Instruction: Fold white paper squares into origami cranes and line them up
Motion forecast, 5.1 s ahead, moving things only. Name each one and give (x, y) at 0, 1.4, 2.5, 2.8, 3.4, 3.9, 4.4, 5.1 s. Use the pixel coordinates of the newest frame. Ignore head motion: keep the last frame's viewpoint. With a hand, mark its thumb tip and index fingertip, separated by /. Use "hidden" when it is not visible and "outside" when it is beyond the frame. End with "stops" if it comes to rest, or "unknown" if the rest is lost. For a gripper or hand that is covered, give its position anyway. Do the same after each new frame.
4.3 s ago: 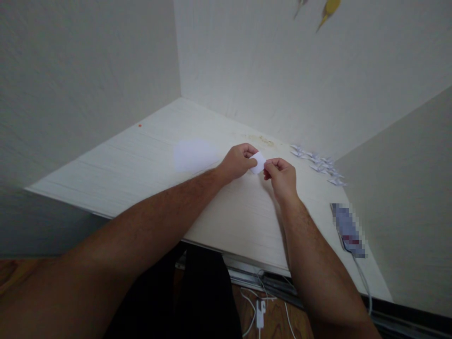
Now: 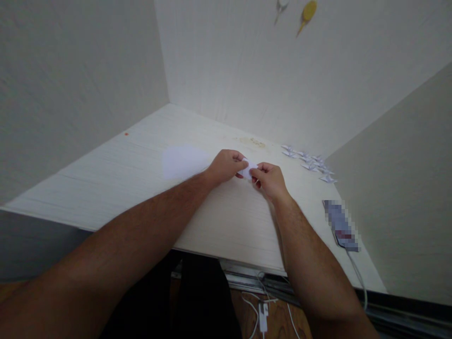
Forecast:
left hand: (248, 165)/(247, 166) (249, 165)/(249, 157) (247, 161)/(242, 153) (245, 146)/(244, 164) (246, 171)/(246, 164) (246, 175)/(249, 161) (247, 178)/(253, 164) (248, 178)/(254, 165)

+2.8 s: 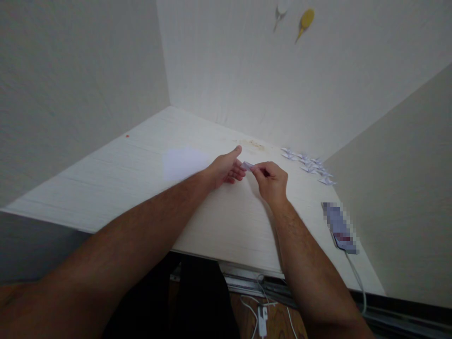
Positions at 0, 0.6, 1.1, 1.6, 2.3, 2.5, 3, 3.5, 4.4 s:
left hand: (244, 148)/(244, 167) (245, 174)/(245, 166) (245, 177)/(249, 163) (247, 180)/(253, 166) (247, 180)/(254, 167) (247, 180)/(254, 167) (249, 176)/(250, 166) (252, 172)/(249, 161) (251, 173)/(249, 165)
right hand: (253, 168)/(253, 171) (249, 176)/(245, 174) (251, 176)/(253, 175) (254, 171)/(256, 173) (254, 171)/(258, 173) (255, 171)/(259, 172) (250, 171)/(258, 168) (253, 168)/(255, 172) (254, 168)/(253, 171)

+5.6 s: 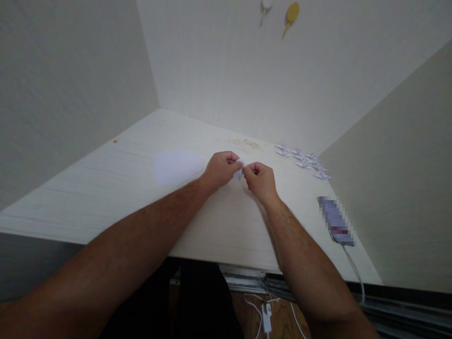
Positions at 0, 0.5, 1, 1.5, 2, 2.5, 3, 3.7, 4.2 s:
folded white paper square: (240, 171) (233, 161) (245, 168) (241, 160) (243, 167) (243, 169) stops
left hand: (243, 164)/(240, 166) (236, 152)/(232, 155) (240, 166)/(240, 159) (242, 167)/(236, 162) (243, 164)/(241, 171) (245, 162)/(243, 168) (242, 163)/(240, 166) stops
right hand: (244, 167)/(244, 174) (236, 176)/(238, 178) (251, 165)/(252, 168) (245, 166)/(249, 167) (250, 165)/(249, 165) (249, 167)/(243, 165) (245, 172)/(239, 169) (244, 168)/(245, 168) (242, 170)/(244, 166)

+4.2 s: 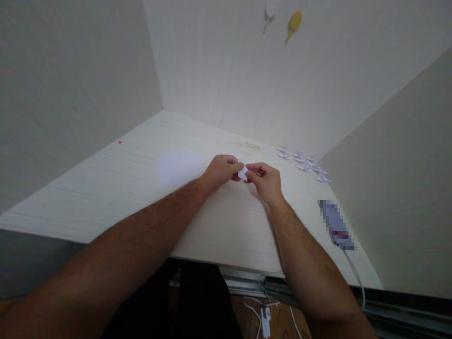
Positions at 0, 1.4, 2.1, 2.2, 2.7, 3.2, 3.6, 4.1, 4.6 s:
right hand: (245, 172)/(247, 168) (248, 174)/(243, 173) (248, 169)/(249, 172) (248, 170)/(249, 173) (246, 170)/(248, 174) stops

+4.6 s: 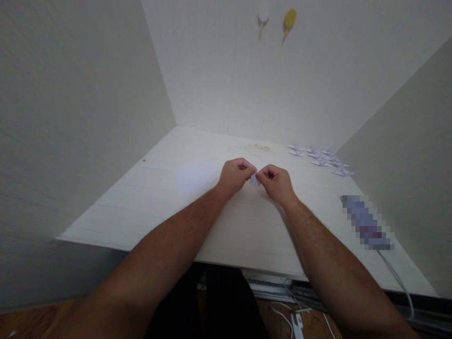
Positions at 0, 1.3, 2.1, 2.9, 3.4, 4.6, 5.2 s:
left hand: (256, 169)/(253, 172) (252, 182)/(250, 181) (257, 174)/(253, 173) (255, 173)/(253, 170) (254, 171)/(252, 169) (255, 173)/(254, 176) (254, 177)/(254, 177)

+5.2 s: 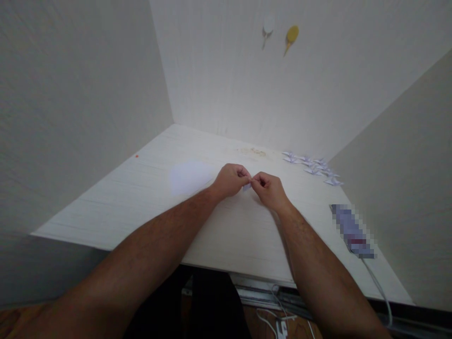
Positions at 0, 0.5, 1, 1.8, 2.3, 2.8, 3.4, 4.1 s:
left hand: (250, 180)/(250, 181) (250, 174)/(252, 175) (252, 169)/(249, 170) (253, 172)/(249, 171) (253, 175)/(249, 172) (253, 172)/(248, 170) (250, 172)/(246, 171) (249, 171)/(248, 169)
right hand: (252, 181)/(253, 187) (254, 177)/(256, 183) (250, 177)/(250, 175) (257, 175)/(256, 177) (256, 177)/(255, 176) (253, 182)/(250, 175) (248, 186)/(247, 182) (248, 185)/(245, 186)

